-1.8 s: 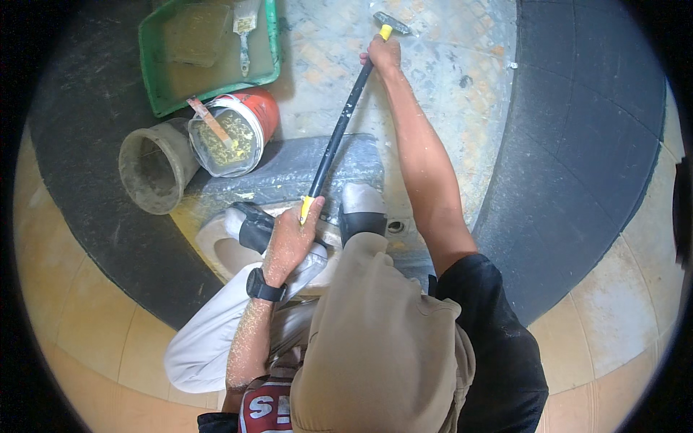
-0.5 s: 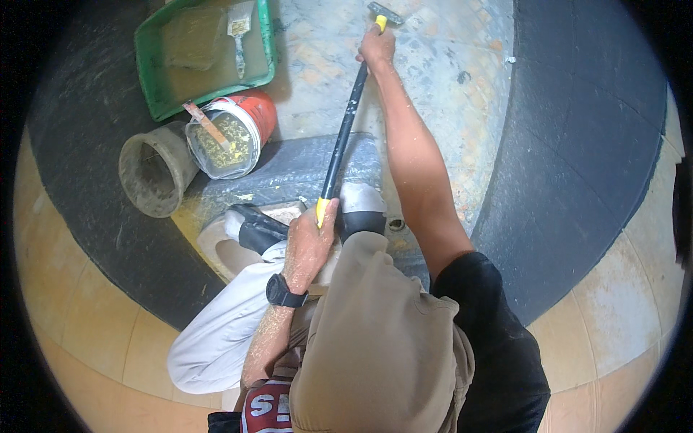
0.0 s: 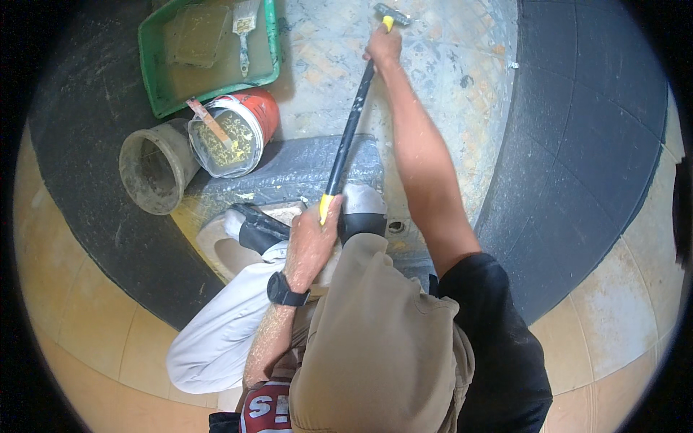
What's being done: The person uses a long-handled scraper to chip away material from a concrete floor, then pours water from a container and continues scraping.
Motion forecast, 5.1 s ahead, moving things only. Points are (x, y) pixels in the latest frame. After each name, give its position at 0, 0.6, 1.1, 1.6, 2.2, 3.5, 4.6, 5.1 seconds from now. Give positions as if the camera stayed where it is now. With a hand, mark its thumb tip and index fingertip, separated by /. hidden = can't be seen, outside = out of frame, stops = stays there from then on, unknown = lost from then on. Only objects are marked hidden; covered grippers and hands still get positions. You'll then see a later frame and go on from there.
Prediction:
long-handled black and yellow scraper: (353, 119) (359, 122) (384, 105) (376, 106) (390, 102) (351, 133) stops
left hand: (337, 200)/(327, 218) (345, 203)/(336, 219) (370, 185)/(357, 203) (362, 188)/(350, 204) (377, 181)/(365, 199) (343, 218)/(335, 236) (335, 213)/(322, 230) (336, 212)/(323, 228)
right hand: (383, 24)/(378, 32) (382, 29)/(382, 37) (406, 14)/(400, 23) (396, 14)/(392, 20) (408, 12)/(402, 22) (368, 35)/(370, 43) (385, 34)/(379, 41) (386, 34)/(381, 41)

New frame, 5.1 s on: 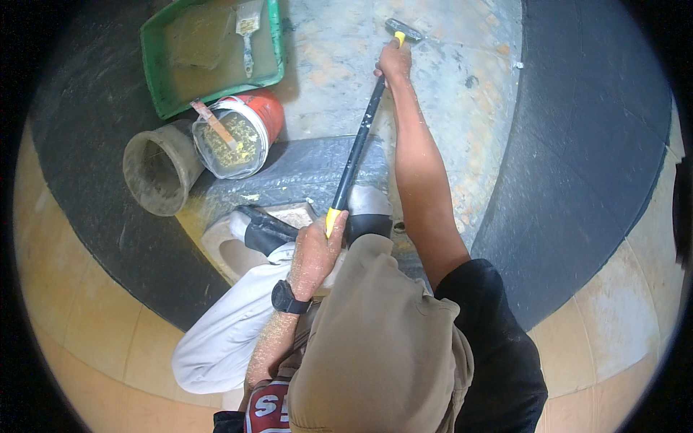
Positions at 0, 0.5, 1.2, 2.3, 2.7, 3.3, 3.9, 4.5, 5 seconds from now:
long-handled black and yellow scraper: (363, 132) (374, 137) (375, 136) (336, 136) (326, 85) (315, 88) (310, 86) (313, 92) (315, 110)
left hand: (343, 213)/(330, 229) (348, 217)/(334, 230) (354, 215)/(349, 226) (339, 209)/(341, 243) (335, 151)/(342, 189) (327, 156)/(335, 195) (325, 155)/(333, 187) (324, 163)/(333, 199) (324, 181)/(333, 216)
right hand: (394, 35)/(389, 42) (407, 45)/(405, 51) (405, 49)/(402, 53) (340, 85)/(352, 64) (322, 37)/(332, 21) (310, 47)/(326, 24) (306, 41)/(316, 22) (303, 47)/(316, 27) (305, 64)/(318, 40)

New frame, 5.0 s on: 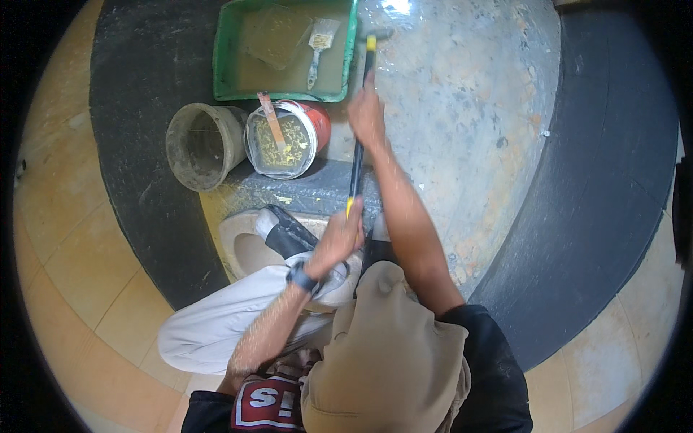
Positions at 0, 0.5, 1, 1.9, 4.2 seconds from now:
long-handled black and yellow scraper: (360, 136) (350, 162) (354, 171) (375, 103) (419, 166)
left hand: (356, 201)/(355, 235) (353, 223)/(353, 258) (359, 229)/(361, 258) (377, 164)/(383, 206) unknown
right hand: (357, 94)/(372, 75) (350, 117)/(364, 96) (351, 124)/(363, 103) (366, 67)/(379, 47) (404, 142)/(406, 133)

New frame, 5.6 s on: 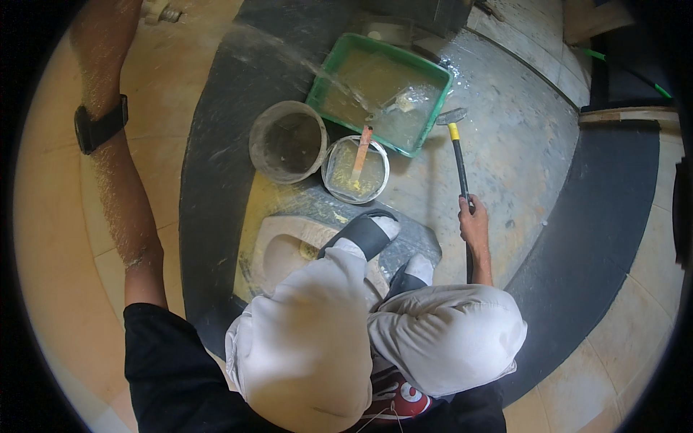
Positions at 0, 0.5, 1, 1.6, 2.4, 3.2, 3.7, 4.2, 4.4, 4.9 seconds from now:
long-handled black and yellow scraper: (468, 212) (495, 197) (515, 188) (501, 303) (484, 326) (481, 329) (473, 336) (478, 340) (481, 337) (485, 342)
clear square plastic container: (368, 80) (368, 80) (368, 80) (368, 80) (369, 77) (383, 63) (437, 26) (531, 69) (533, 80) (375, 60)
right hand: (463, 199)/(462, 201) (489, 185)/(491, 185) (506, 180)/(510, 181) (499, 302)/(501, 301) (477, 335)/(474, 332) (476, 334)/(474, 331) (470, 342)/(468, 338) (474, 340)/(472, 338) (479, 339)/(482, 336) (484, 347)/(488, 344)

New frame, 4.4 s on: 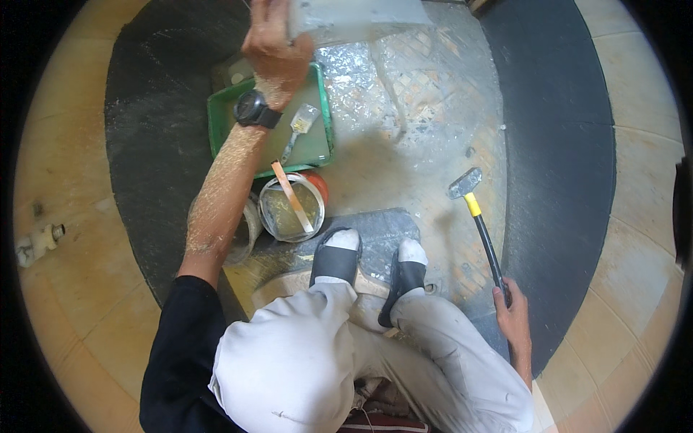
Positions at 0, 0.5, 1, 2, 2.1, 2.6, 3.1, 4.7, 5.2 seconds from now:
long-handled black and yellow scraper: (500, 285) (508, 286) (495, 266) (410, 231) (409, 234) (407, 213) (399, 227) (400, 214) (400, 207)
clear square plastic container: (360, 15) (248, 100) (255, 129) stops
left hand: (310, 13)/outside (230, 115)/(229, 116) (361, 130)/(354, 115) (418, 173)/(415, 183) (418, 175)/(416, 184) (418, 165)/(412, 168) (412, 171)/(403, 183) (419, 153)/(412, 167) (411, 146)/(407, 165)
right hand: (499, 289)/(502, 283) (509, 293)/(513, 285) (495, 270)/(498, 259) (410, 265)/(412, 249) (413, 278)/(413, 261) (395, 275)/(402, 262) (386, 282)/(390, 270) (388, 269)/(391, 261) (395, 269)/(397, 261)

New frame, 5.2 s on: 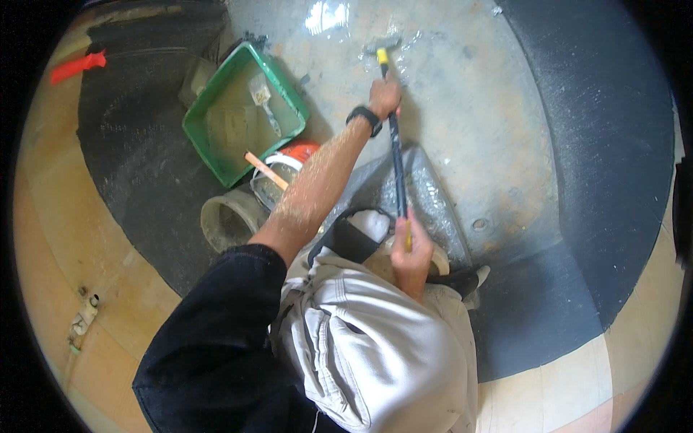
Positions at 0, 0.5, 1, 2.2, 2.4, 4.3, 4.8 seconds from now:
long-handled black and yellow scraper: (396, 147) (393, 168) (386, 172) (385, 168) (384, 163) (385, 159) (394, 178)
left hand: (392, 72)/(398, 94) (390, 86)/(395, 108) (390, 90)/(392, 112) (385, 98)/(383, 104) (378, 94)/(372, 96) (394, 93)/(385, 95) (404, 104)/(399, 105)
right hand: (399, 225)/(406, 213) (399, 244)/(406, 232) (387, 247)/(396, 233) (384, 243)/(394, 228) (383, 241)/(391, 225) (389, 238)/(399, 218) (388, 251)/(399, 232)

